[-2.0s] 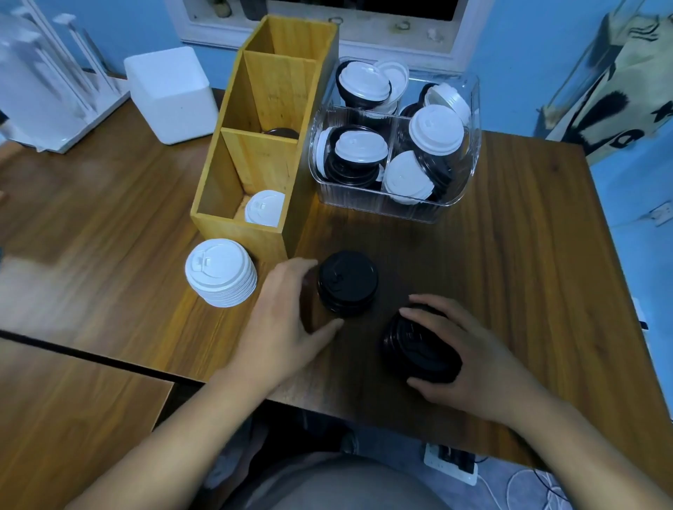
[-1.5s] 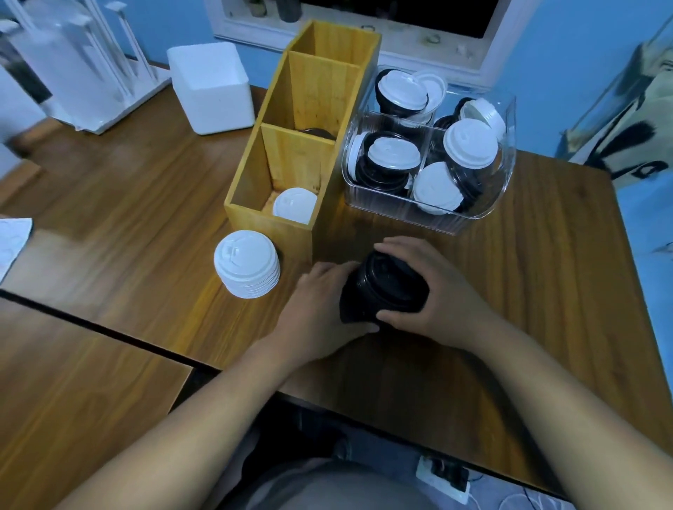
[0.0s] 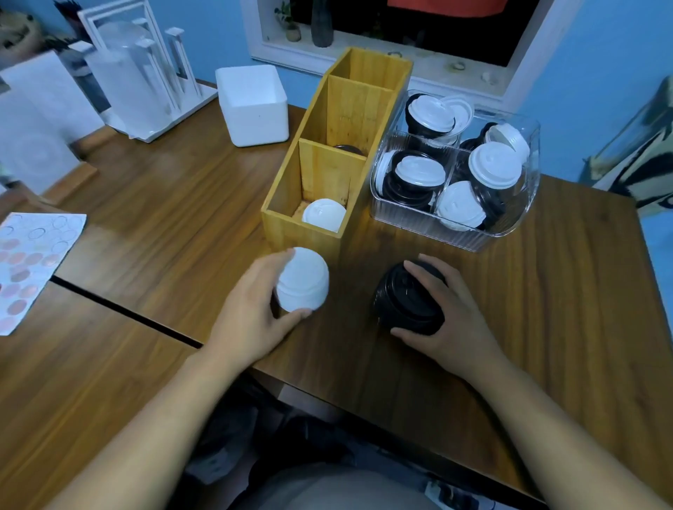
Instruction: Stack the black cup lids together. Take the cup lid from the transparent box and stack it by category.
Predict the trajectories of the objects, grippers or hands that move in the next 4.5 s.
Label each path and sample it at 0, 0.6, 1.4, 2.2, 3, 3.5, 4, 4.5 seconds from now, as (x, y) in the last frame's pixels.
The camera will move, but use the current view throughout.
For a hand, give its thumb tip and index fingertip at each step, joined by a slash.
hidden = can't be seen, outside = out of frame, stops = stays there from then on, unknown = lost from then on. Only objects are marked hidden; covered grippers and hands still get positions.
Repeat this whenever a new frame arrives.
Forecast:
stack of black cup lids: (412, 294) (579, 300) (596, 290) (618, 281) stops
stack of white cup lids: (302, 281) (509, 280) (533, 259) stops
white cup lid: (420, 170) (420, 170) (420, 170) (431, 176) (399, 285) stops
white cup lid: (495, 165) (495, 165) (495, 165) (490, 159) (450, 297) (460, 292) stops
black cup lid: (410, 186) (410, 186) (410, 186) (410, 186) (410, 186) (435, 170) (441, 162) (409, 298)
black cup lid: (489, 204) (489, 204) (489, 204) (489, 204) (489, 204) (481, 184) (489, 181) (483, 224)
left hand: (310, 311)/(291, 253) (495, 310)/(498, 251) (473, 285)/(473, 238) (436, 189)/(428, 150) (417, 290)/(419, 247) (443, 190)/(426, 154) (448, 186)/(435, 140) (416, 339)/(421, 270)
right hand: (396, 330)/(407, 263) (550, 323)/(599, 271) (556, 304)/(583, 265) (476, 173)/(498, 154) (467, 270)/(471, 255) (472, 188)/(481, 172) (493, 183)/(494, 181) (500, 251)/(501, 238)

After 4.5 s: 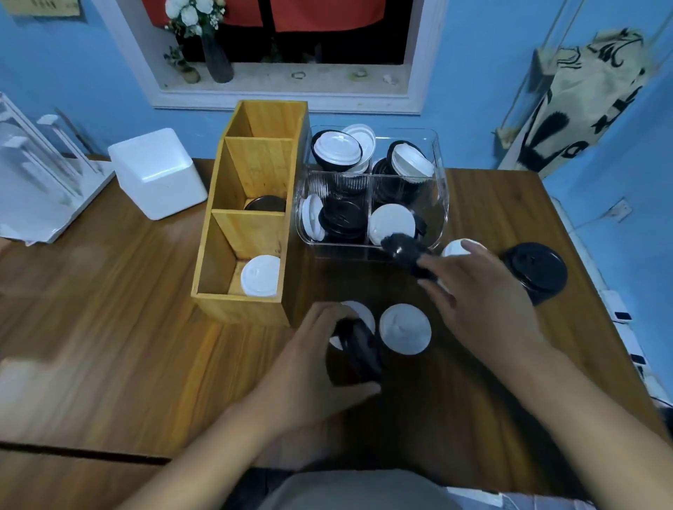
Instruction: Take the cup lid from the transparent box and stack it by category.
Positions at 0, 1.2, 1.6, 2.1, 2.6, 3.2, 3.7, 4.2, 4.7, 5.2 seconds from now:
black cup lid: (360, 349) (330, 382) stops
black cup lid: (408, 254) (381, 379) stops
black cup lid: (343, 216) (357, 214) (356, 203) (350, 208) (415, 324) (438, 373) (431, 372) (431, 372) (431, 372) hidden
white cup lid: (391, 224) (384, 230) (388, 227) (389, 227) (475, 333) (498, 391) stops
white cup lid: hidden hidden hidden hidden (348, 217) (348, 217) (348, 217) (356, 219) (354, 204) (327, 333)
white cup lid: hidden hidden hidden hidden (393, 230) (393, 230) (393, 230) (385, 229) (392, 211) (392, 356)
left hand: (376, 389)/(364, 317) (353, 243)/(344, 205) (350, 231)/(347, 182) (347, 239)/(342, 188) (426, 358)/(424, 293) (453, 407)/(448, 341) (348, 271)/(343, 242) (364, 233)/(345, 208) (360, 218)/(344, 181) (333, 369)/(322, 320)
right hand: (429, 276)/(427, 261) (390, 255)/(373, 210) (400, 237)/(378, 205) (411, 241)/(381, 203) (478, 370)/(484, 310) (484, 428)/(480, 363) (406, 319)/(390, 279) (404, 241)/(383, 217) (404, 235)/(400, 199) (401, 400)/(387, 319)

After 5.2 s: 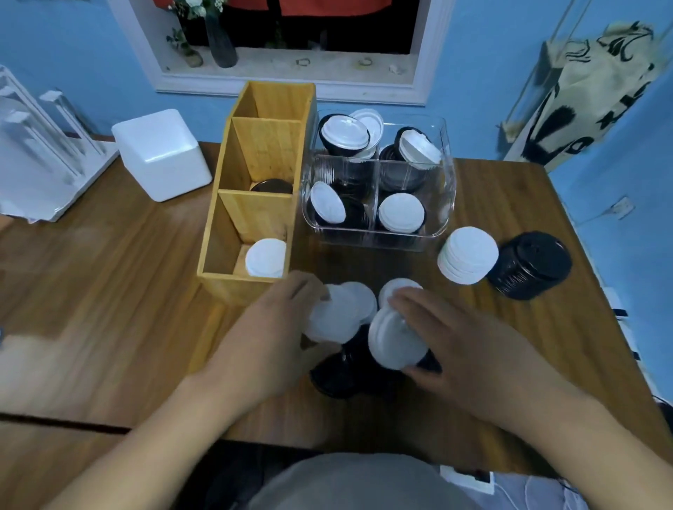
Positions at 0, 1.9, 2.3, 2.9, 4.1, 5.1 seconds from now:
black cup lid: (368, 363) (368, 363) (325, 329) (385, 386) (415, 418) hidden
black cup lid: hidden (389, 379) (390, 379) (434, 402) (428, 398) (399, 387)
white cup lid: (333, 313) (227, 350) stops
white cup lid: (397, 338) (316, 400) (310, 402) stops
left hand: (338, 349)/(328, 300) (333, 439)/(326, 365) (334, 344)/(337, 292) (390, 407)/(381, 346) (408, 441)/(387, 344) (362, 384)/(362, 345)
right hand: (405, 380)/(394, 300) (382, 415)/(388, 380) (397, 420)/(382, 369) (422, 447)/(444, 397) (423, 439)/(440, 374) (392, 422)/(395, 355)

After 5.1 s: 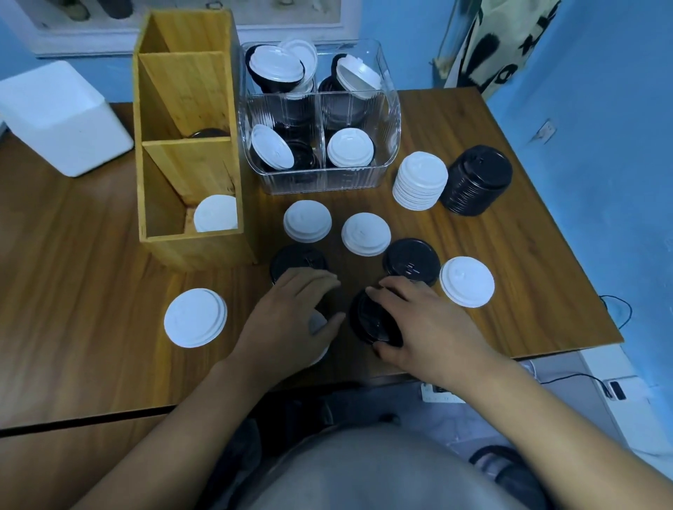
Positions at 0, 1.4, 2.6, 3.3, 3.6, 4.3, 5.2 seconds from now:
black cup lid: (298, 264) (298, 264) (316, 268) (390, 310) (391, 318) (387, 316) (383, 314)
black cup lid: (411, 262) (390, 308) (379, 310) hidden hidden hidden hidden
left hand: (340, 317)/(333, 281) (381, 349)/(367, 284) (332, 290)/(312, 236) (377, 328)/(359, 259) (382, 351)/(368, 277) (383, 342)/(367, 270) (379, 343)/(371, 274)
right hand: (374, 344)/(367, 283) (372, 343)/(380, 281) (360, 337)/(377, 282) (388, 349)/(393, 276) (394, 357)/(393, 277) (374, 347)/(377, 285) (376, 335)/(374, 274)

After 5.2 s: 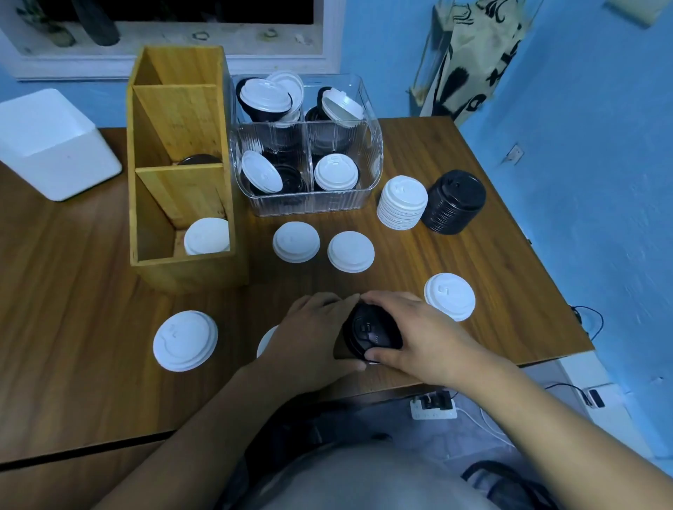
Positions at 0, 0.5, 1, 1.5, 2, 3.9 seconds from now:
white cup lid: (351, 251) (351, 251) (351, 251) (351, 251) (351, 251) (352, 335)
black cup lid: (372, 330) (394, 282) stops
white cup lid: (449, 297) (452, 292) (436, 323) (360, 341) (360, 343) hidden
white cup lid: (268, 342) (310, 337) (343, 333) hidden hidden (309, 331)
right hand: (366, 351)/(362, 292) (433, 302)/(434, 252) (424, 350)/(428, 297) (348, 371)/(353, 323) (344, 371)/(353, 327) (348, 366)/(340, 318)

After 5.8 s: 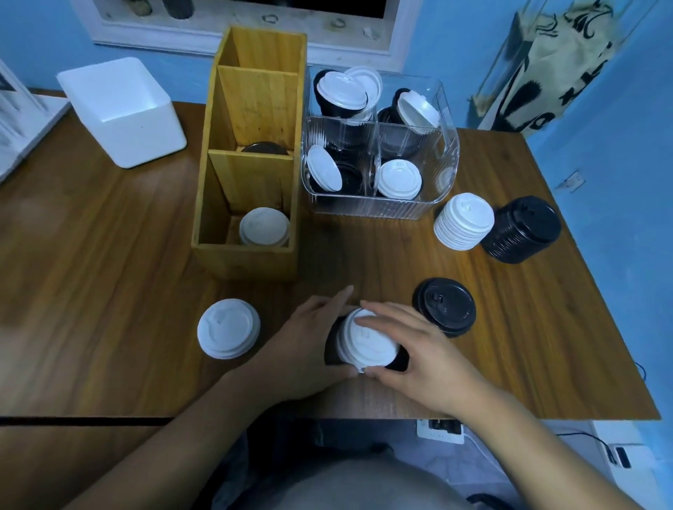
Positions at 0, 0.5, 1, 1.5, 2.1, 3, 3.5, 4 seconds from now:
white cup lid: (228, 328) (276, 333) (327, 338) (378, 333) (379, 337) (465, 344) (481, 307) (429, 282)
right hand: (366, 370)/(359, 320) (365, 376)/(354, 322) (355, 377)/(364, 311) (391, 325)/(380, 302) (379, 332)/(370, 303) (460, 379)/(468, 310) (484, 337)/(488, 279) (457, 311)/(461, 253)

